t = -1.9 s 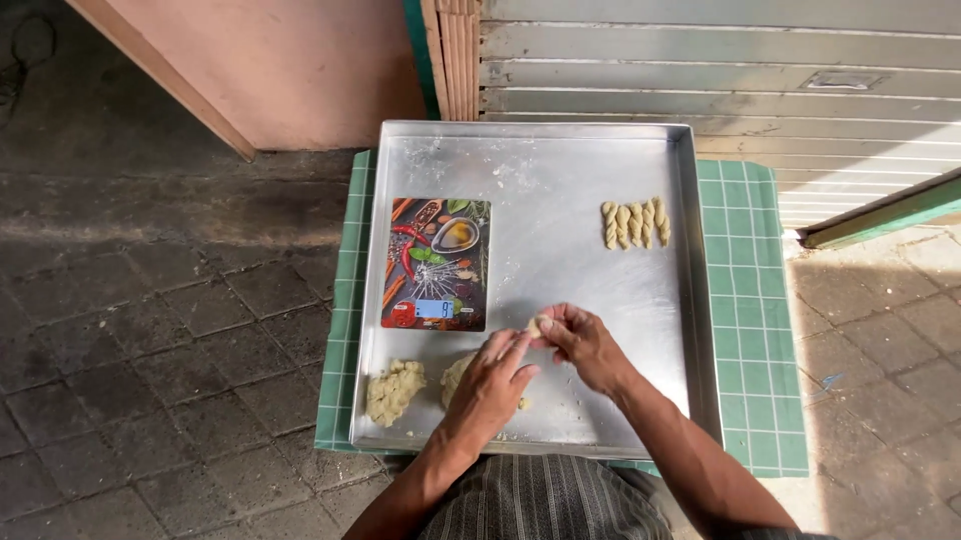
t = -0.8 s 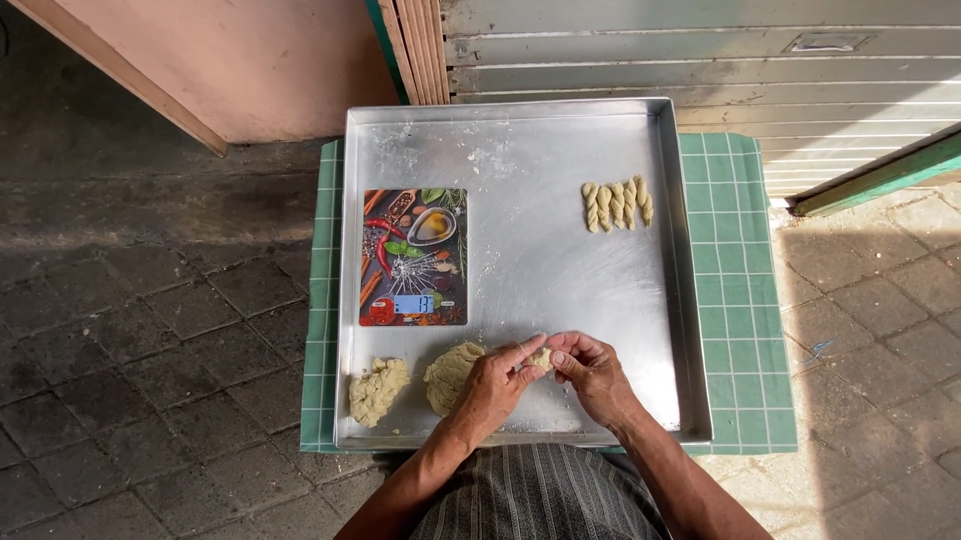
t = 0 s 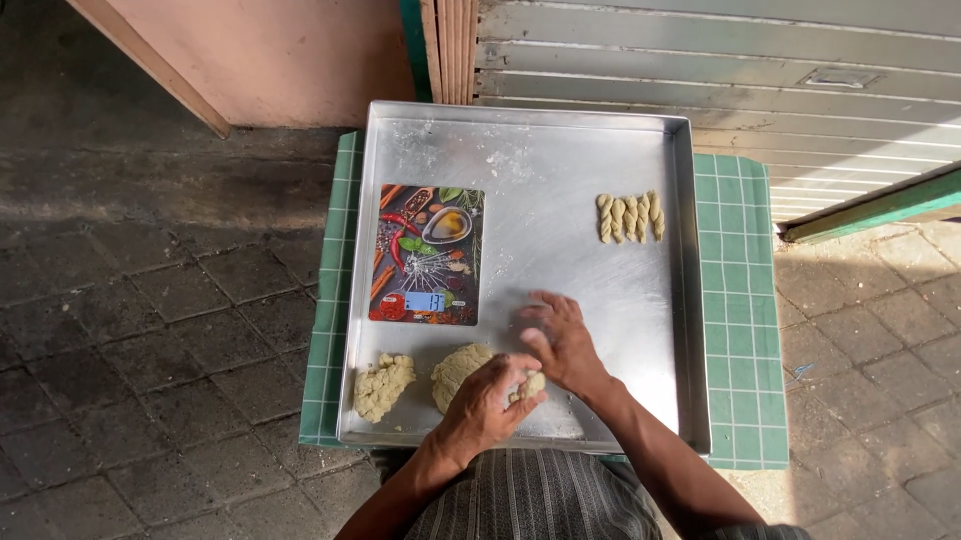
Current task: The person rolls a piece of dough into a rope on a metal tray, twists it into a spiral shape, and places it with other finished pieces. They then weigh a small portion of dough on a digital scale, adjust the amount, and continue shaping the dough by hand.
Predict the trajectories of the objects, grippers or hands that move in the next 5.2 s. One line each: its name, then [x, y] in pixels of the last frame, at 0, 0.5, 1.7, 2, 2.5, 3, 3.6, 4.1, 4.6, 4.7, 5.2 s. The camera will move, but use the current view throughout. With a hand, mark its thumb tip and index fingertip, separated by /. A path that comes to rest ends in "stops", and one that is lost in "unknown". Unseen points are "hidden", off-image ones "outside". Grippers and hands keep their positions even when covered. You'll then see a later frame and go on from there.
small dough portion: [532, 384] [511, 391] [540, 361] [541, 355] [546, 349] [529, 364] [525, 367] [532, 361] [523, 355] [524, 354] [516, 365]
left hand: [542, 393]/[533, 371] [520, 403]/[513, 387] [535, 366]/[538, 348] [511, 360]/[476, 332] [510, 371]/[469, 344] [540, 380]/[527, 354] [532, 375]/[522, 361] [514, 369]/[472, 327] [531, 366]/[527, 348] [529, 359]/[529, 349] [527, 368]/[525, 360]
right hand: [526, 334]/[517, 319] [483, 332]/[475, 288] [546, 352]/[534, 356] [548, 342]/[545, 345] [550, 348]/[551, 336] [535, 357]/[534, 365] [528, 361]/[529, 360] [540, 350]/[537, 356] [531, 353]/[528, 350] [533, 352]/[533, 344] [524, 362]/[529, 354]

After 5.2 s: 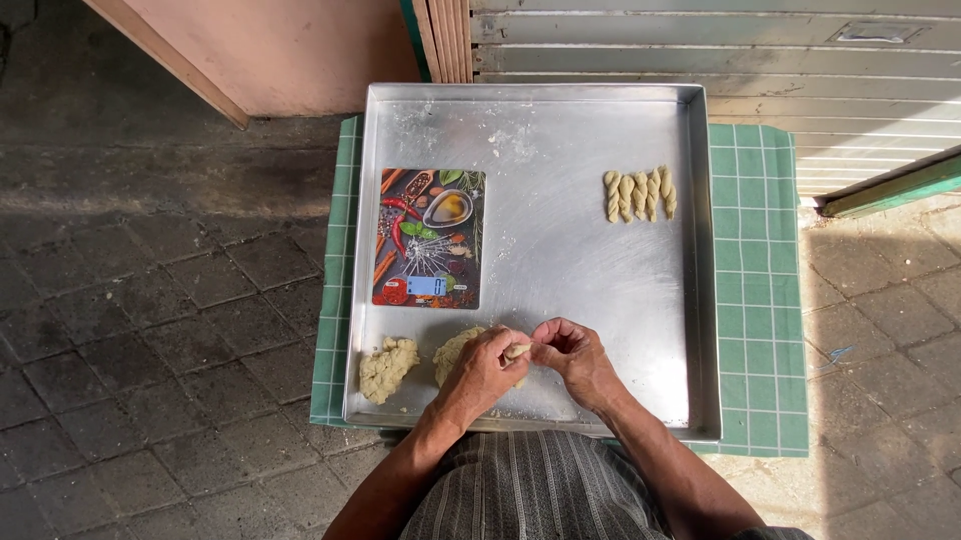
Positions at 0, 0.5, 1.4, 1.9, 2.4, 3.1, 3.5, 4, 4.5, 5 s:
small dough portion: [517, 351] [430, 239] [415, 256] [415, 256] [414, 255] [521, 335] [534, 322] [543, 337] [541, 339] [553, 326]
left hand: [527, 355]/[526, 346] [433, 239]/[433, 238] [311, 265]/[331, 230] [311, 265]/[331, 232] [420, 266]/[411, 241] [507, 338]/[513, 324] [526, 322]/[527, 321] [522, 327]/[531, 340] [523, 333]/[532, 348] [539, 324]/[548, 318]
right hand: [523, 348]/[529, 340] [550, 340]/[543, 338] [594, 311]/[599, 281] [592, 308]/[598, 281] [589, 312]/[595, 283] [527, 336]/[522, 326] [550, 316]/[532, 335] [549, 351]/[544, 317] [549, 332]/[535, 334] [551, 336]/[543, 335]

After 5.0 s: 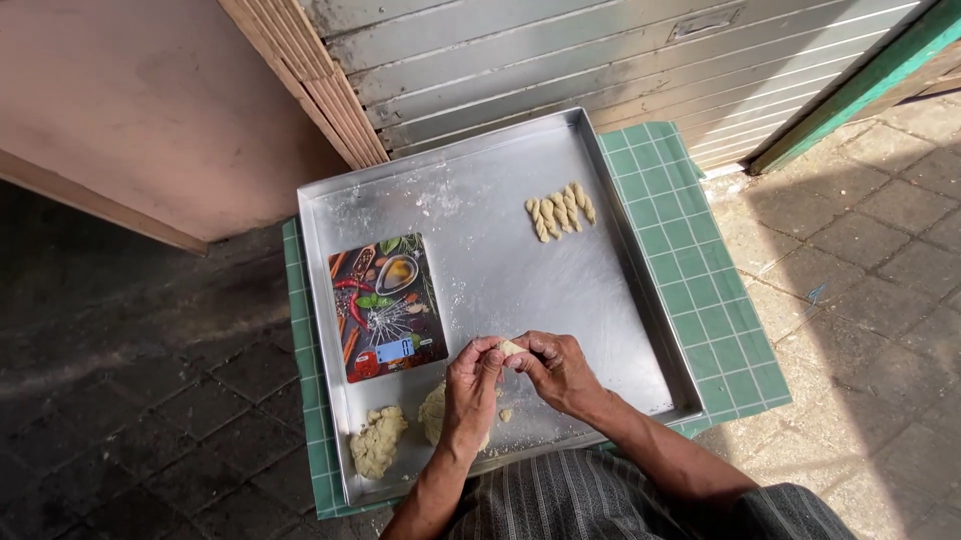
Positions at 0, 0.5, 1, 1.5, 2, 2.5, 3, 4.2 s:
small dough portion: [509, 349] [515, 343] [509, 362] [512, 361] [534, 398] [538, 405] [536, 427] [526, 378]
left hand: [497, 352]/[507, 343] [503, 343]/[512, 347] [499, 365]/[510, 363] [503, 360]/[509, 357] [512, 387]/[527, 393] [524, 404]/[529, 405] [521, 414]/[535, 417] [515, 379]/[531, 390]
right hand: [508, 360]/[504, 360] [501, 361]/[511, 342] [508, 361]/[513, 359] [502, 370]/[503, 366] [519, 412]/[525, 397] [535, 414]/[526, 390] [541, 437]/[537, 403] [525, 392]/[519, 393]

